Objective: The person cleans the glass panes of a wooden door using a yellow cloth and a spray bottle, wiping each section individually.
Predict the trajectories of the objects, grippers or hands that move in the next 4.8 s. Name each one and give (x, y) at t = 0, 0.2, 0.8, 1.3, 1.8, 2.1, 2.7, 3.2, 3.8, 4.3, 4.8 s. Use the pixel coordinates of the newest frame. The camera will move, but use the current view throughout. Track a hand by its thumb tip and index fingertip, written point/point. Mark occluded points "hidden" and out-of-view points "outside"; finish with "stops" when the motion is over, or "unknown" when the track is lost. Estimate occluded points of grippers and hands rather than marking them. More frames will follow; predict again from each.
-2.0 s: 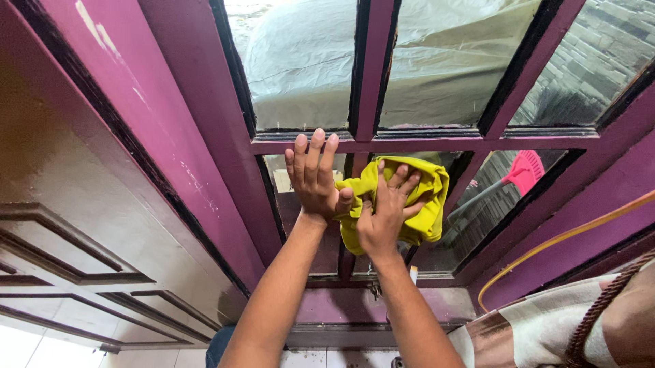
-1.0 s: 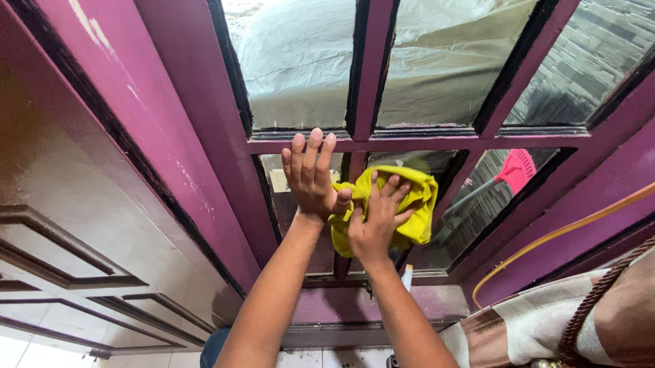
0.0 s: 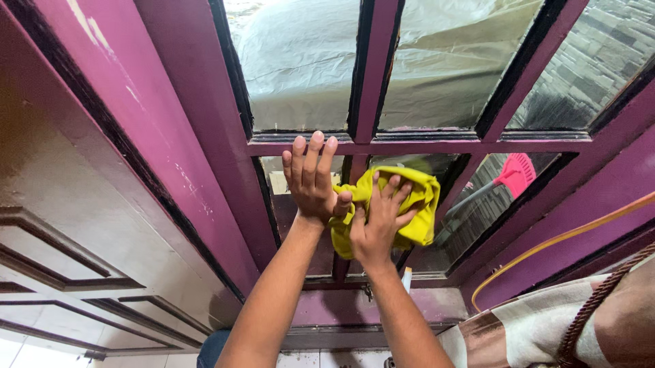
yellow cloth: (389, 209) (382, 215) (390, 211) (393, 210) (390, 210) (387, 211) (397, 204) (404, 204) (394, 205) (387, 215) (392, 207)
left hand: (347, 193)/(333, 142) (347, 191)/(332, 141) (348, 189)/(334, 141) (355, 184)/(331, 135) (357, 179)/(331, 136) (357, 174)/(330, 136) (352, 175)/(328, 136) (352, 172)/(328, 136) (351, 193)/(329, 138) stops
right hand: (358, 203)/(376, 176) (357, 209)/(375, 182) (363, 209)/(378, 177) (366, 208)/(378, 177) (366, 209)/(376, 178) (362, 205)/(375, 176) (370, 205)/(381, 170) (374, 201)/(395, 167) (363, 204)/(373, 172) (361, 208)/(373, 179) (363, 204)/(375, 173)

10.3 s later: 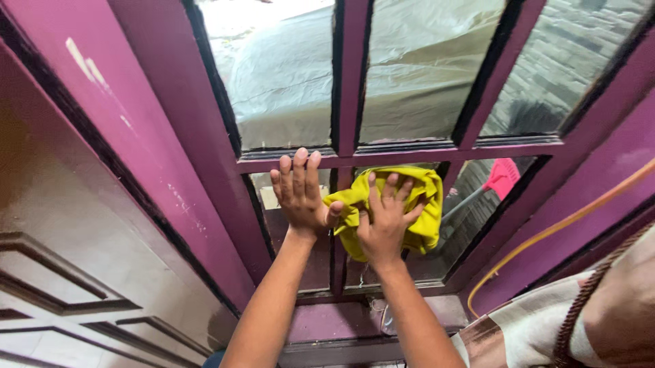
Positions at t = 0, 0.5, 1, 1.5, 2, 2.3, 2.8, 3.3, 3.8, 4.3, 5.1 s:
yellow cloth: (391, 211) (398, 218) (406, 219) (410, 210) (411, 209) (412, 208) (413, 213) (419, 209) stops
left hand: (339, 202)/(314, 156) (356, 182)/(324, 149) outside outside outside outside/(647, 347) (374, 172)/(351, 145) (364, 169)/(340, 146) (449, 277)/(450, 255) (454, 280)/(462, 263) (369, 170)/(366, 140)
right hand: (363, 211)/(373, 178) (364, 219)/(364, 190) (380, 218)/(386, 186) (389, 210)/(393, 176) (389, 206)/(395, 172) (388, 201)/(398, 170) (384, 208)/(390, 178) (404, 205)/(412, 172) (391, 207)/(400, 176) (393, 205)/(402, 180) (398, 206)/(409, 178)

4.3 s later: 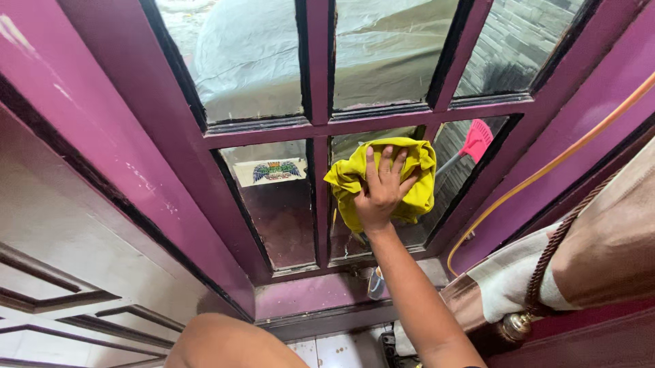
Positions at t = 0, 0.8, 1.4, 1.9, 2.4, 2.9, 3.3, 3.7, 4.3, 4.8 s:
yellow cloth: (384, 182) (387, 180) (375, 187) (385, 180) (383, 178) (351, 241) (349, 267) (332, 235) (337, 210) (341, 211)
clear spray bottle: (377, 283) (377, 283) (377, 283) (377, 283) (377, 283) (377, 283) (377, 283) (377, 283) (433, 271) (473, 265)
left hand: (417, 241)/(424, 224) (333, 140)/(326, 108) (328, 142)/(322, 108) (330, 145)/(323, 111) (328, 146)/(321, 111) (343, 197)/(332, 162) (359, 267)/(343, 233) (329, 254)/(331, 224) (347, 216)/(363, 193) (352, 212)/(368, 194)
right hand: (364, 176)/(370, 149) (368, 176)/(376, 147) (339, 196)/(365, 162) (363, 179)/(372, 147) (358, 181)/(367, 150) (346, 237)/(345, 214) (395, 256)/(374, 235) (373, 277)/(405, 242) (404, 246)/(408, 247) (428, 236)/(426, 245)

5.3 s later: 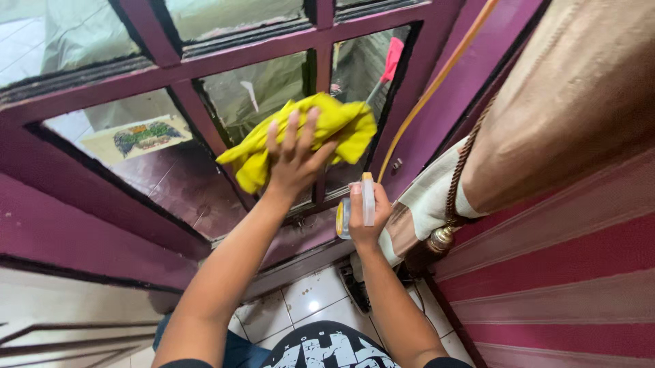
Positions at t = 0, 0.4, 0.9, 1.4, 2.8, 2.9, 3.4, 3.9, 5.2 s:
yellow cloth: (302, 138) (342, 116) (335, 152) (338, 153) (357, 104) (351, 127) (354, 123) (354, 115) (307, 199)
clear spray bottle: (355, 209) (391, 200) (421, 178) (431, 174) (443, 175) (445, 177) (435, 175) (422, 172) (359, 193)
left hand: (327, 143)/(332, 134) (371, 119)/(387, 93) (357, 159)/(375, 134) (354, 156)/(378, 130) (380, 125)/(405, 81) (366, 137)/(390, 96) (374, 139)/(389, 97) (376, 123)/(390, 81) (328, 208)/(331, 193)
right hand: (356, 187)/(354, 187) (370, 182)/(379, 163) (388, 159)/(394, 143) (395, 157)/(404, 144) (400, 160)/(409, 148) (401, 159)/(410, 143) (398, 156)/(409, 147) (397, 157)/(407, 147) (375, 164)/(384, 151)

